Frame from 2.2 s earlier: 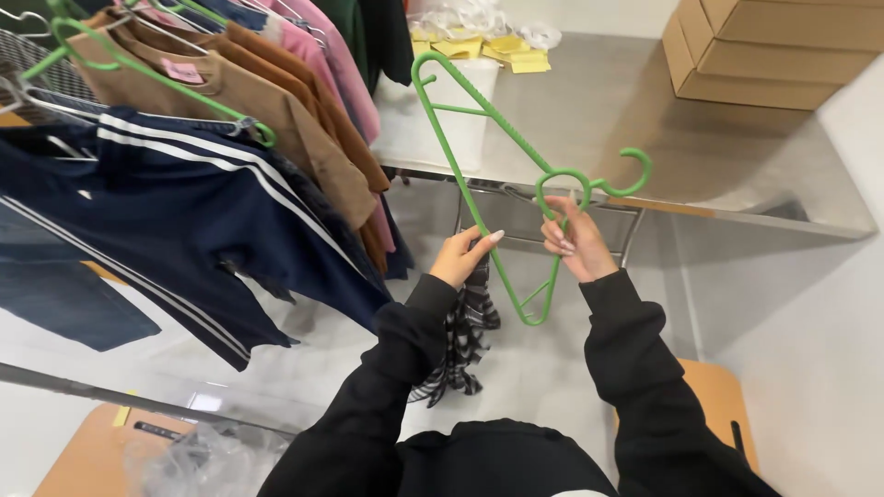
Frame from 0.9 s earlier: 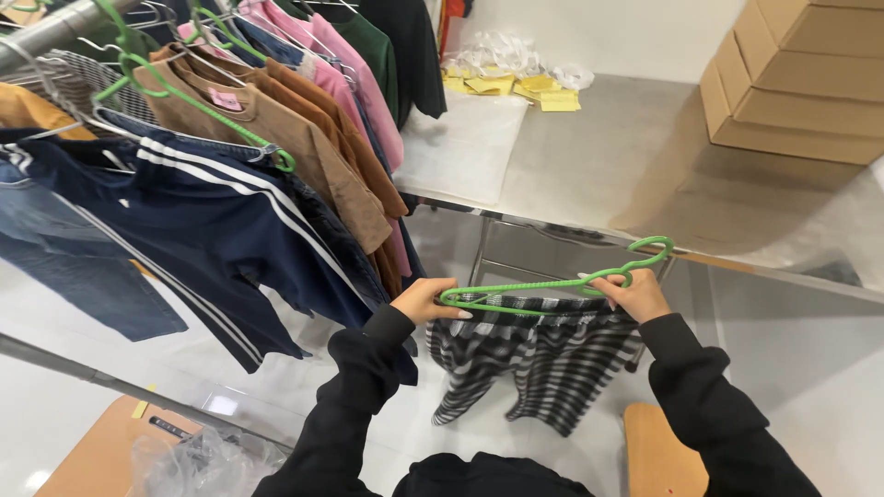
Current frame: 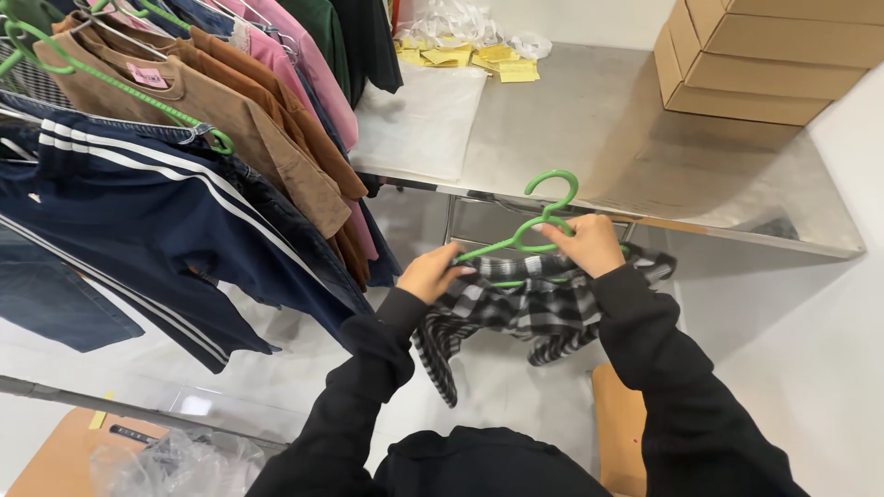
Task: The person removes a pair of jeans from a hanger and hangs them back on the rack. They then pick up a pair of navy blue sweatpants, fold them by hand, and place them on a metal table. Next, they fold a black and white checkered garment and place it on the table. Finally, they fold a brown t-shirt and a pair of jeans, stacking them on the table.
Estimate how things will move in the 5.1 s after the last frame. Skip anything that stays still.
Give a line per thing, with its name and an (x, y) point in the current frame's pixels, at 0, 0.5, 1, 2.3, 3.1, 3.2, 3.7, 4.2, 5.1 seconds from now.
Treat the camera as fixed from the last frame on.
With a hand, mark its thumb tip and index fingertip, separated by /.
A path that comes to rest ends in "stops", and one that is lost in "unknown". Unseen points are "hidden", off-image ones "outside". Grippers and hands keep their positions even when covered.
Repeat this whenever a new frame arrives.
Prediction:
green plastic hanger: (532, 250) (402, 244) (138, 187) outside hidden hidden hidden hidden hidden
black and white checkered shorts: (525, 306) (453, 312) (239, 291) (60, 275) (60, 275) (60, 275) hidden hidden hidden
left hand: (465, 270)/(462, 254) (339, 276)/(333, 264) (166, 286)/(159, 283) (181, 231)/(203, 249) (446, 163)/(449, 177) (452, 144)/(455, 158) (475, 101)/(477, 112) (470, 83)/(465, 88) (474, 120)/(464, 108)
right hand: (539, 227)/(562, 256) (517, 265)/(510, 266) (290, 227)/(282, 229) (312, 183)/(307, 171) (664, 207)/(656, 208) (658, 188)/(651, 189) (632, 133)/(627, 137) (647, 102)/(647, 103) (603, 137)/(615, 127)

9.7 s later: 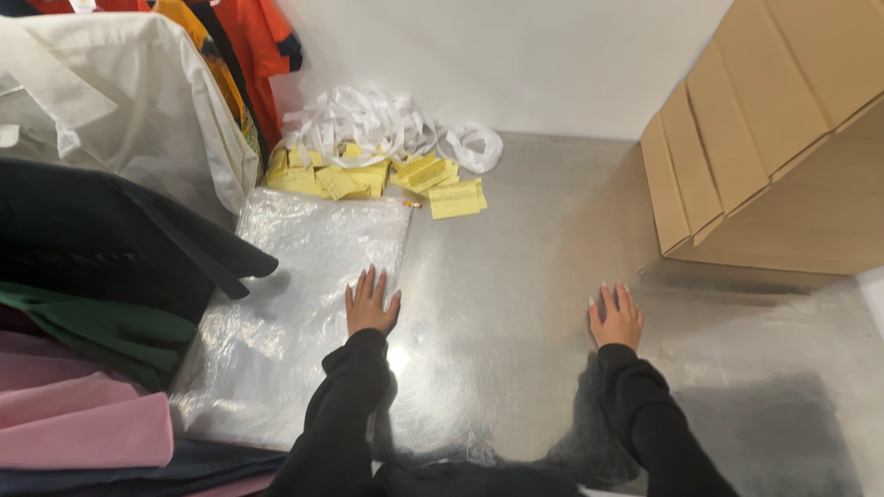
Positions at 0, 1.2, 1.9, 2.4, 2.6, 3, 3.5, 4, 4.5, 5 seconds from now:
left hand: (402, 293)/(386, 271) (313, 388)/(330, 384) outside outside outside outside outside unknown
right hand: (591, 300)/(602, 285) (606, 429)/(589, 410) outside outside outside outside outside outside outside outside

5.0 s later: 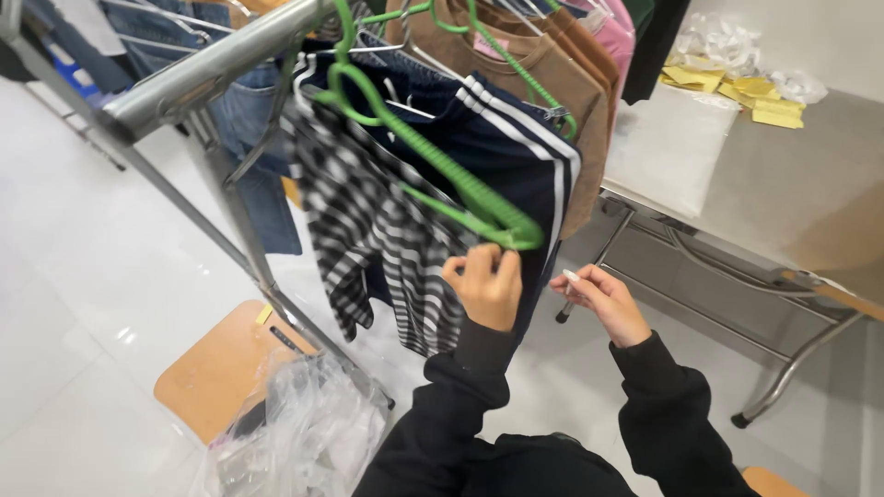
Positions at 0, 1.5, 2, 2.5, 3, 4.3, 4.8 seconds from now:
green plastic hanger: (403, 145) (362, 223) stops
black and white checkered shorts: (387, 235) (713, 394) (732, 387) (732, 389) (747, 373) (706, 374) (714, 362)
left hand: (501, 249)/(511, 270) (639, 307)/(648, 297) (707, 302)/(727, 297) (749, 315)/(761, 335) (792, 298)/(776, 288) (781, 293)/(751, 304) (776, 289)/(736, 263)
right hand: (569, 276)/(566, 288) outside outside outside outside (829, 372)/(829, 350) outside/(872, 357)

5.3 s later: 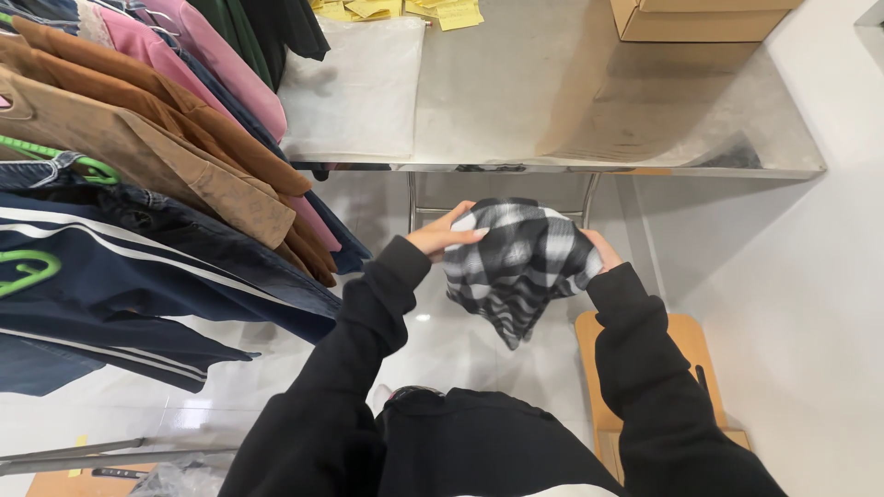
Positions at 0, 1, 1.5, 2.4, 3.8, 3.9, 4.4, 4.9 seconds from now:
black and white checkered shorts: (515, 262) (483, 287) (493, 284) (512, 259) (504, 283) (501, 284) (527, 268) (500, 244)
left hand: (483, 234)/(487, 209) (481, 245)/(454, 192) (480, 219)/(451, 210) (487, 227)/(476, 217) (444, 204)/(472, 217) (448, 199)/(464, 199) (527, 286)/(541, 280) (514, 266)/(505, 226)
right hand: (554, 208)/(545, 219) (505, 255)/(498, 232) (557, 200)/(514, 208) (560, 211)/(556, 205) (534, 270)/(534, 266) (542, 277)/(548, 262) (553, 221)/(556, 216) (543, 225)/(535, 219)

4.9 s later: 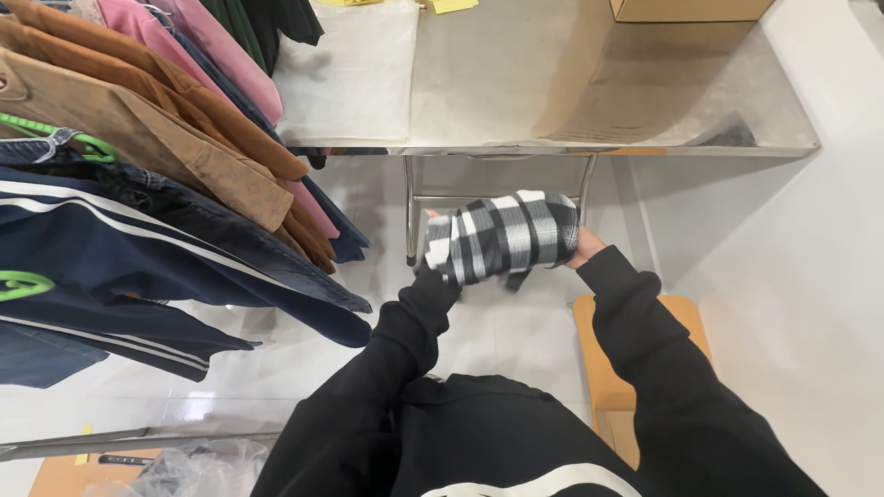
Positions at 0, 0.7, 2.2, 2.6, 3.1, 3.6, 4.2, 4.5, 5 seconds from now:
black and white checkered shorts: (503, 237) (503, 259) (581, 5) outside outside stops
left hand: (517, 260)/(508, 220) (515, 233)/(497, 216) (549, 12)/(545, 23) outside (533, 1)/(539, 6) outside (430, 7)/(439, 12) (385, 15)/(407, 24) (367, 152)/(381, 165)
right hand: (546, 218)/(537, 212) (515, 225)/(512, 230) (585, 26)/(607, 18) outside (576, 12)/outside outside outside/(536, 15) (539, 21)/(544, 54) (510, 137)/(525, 164)

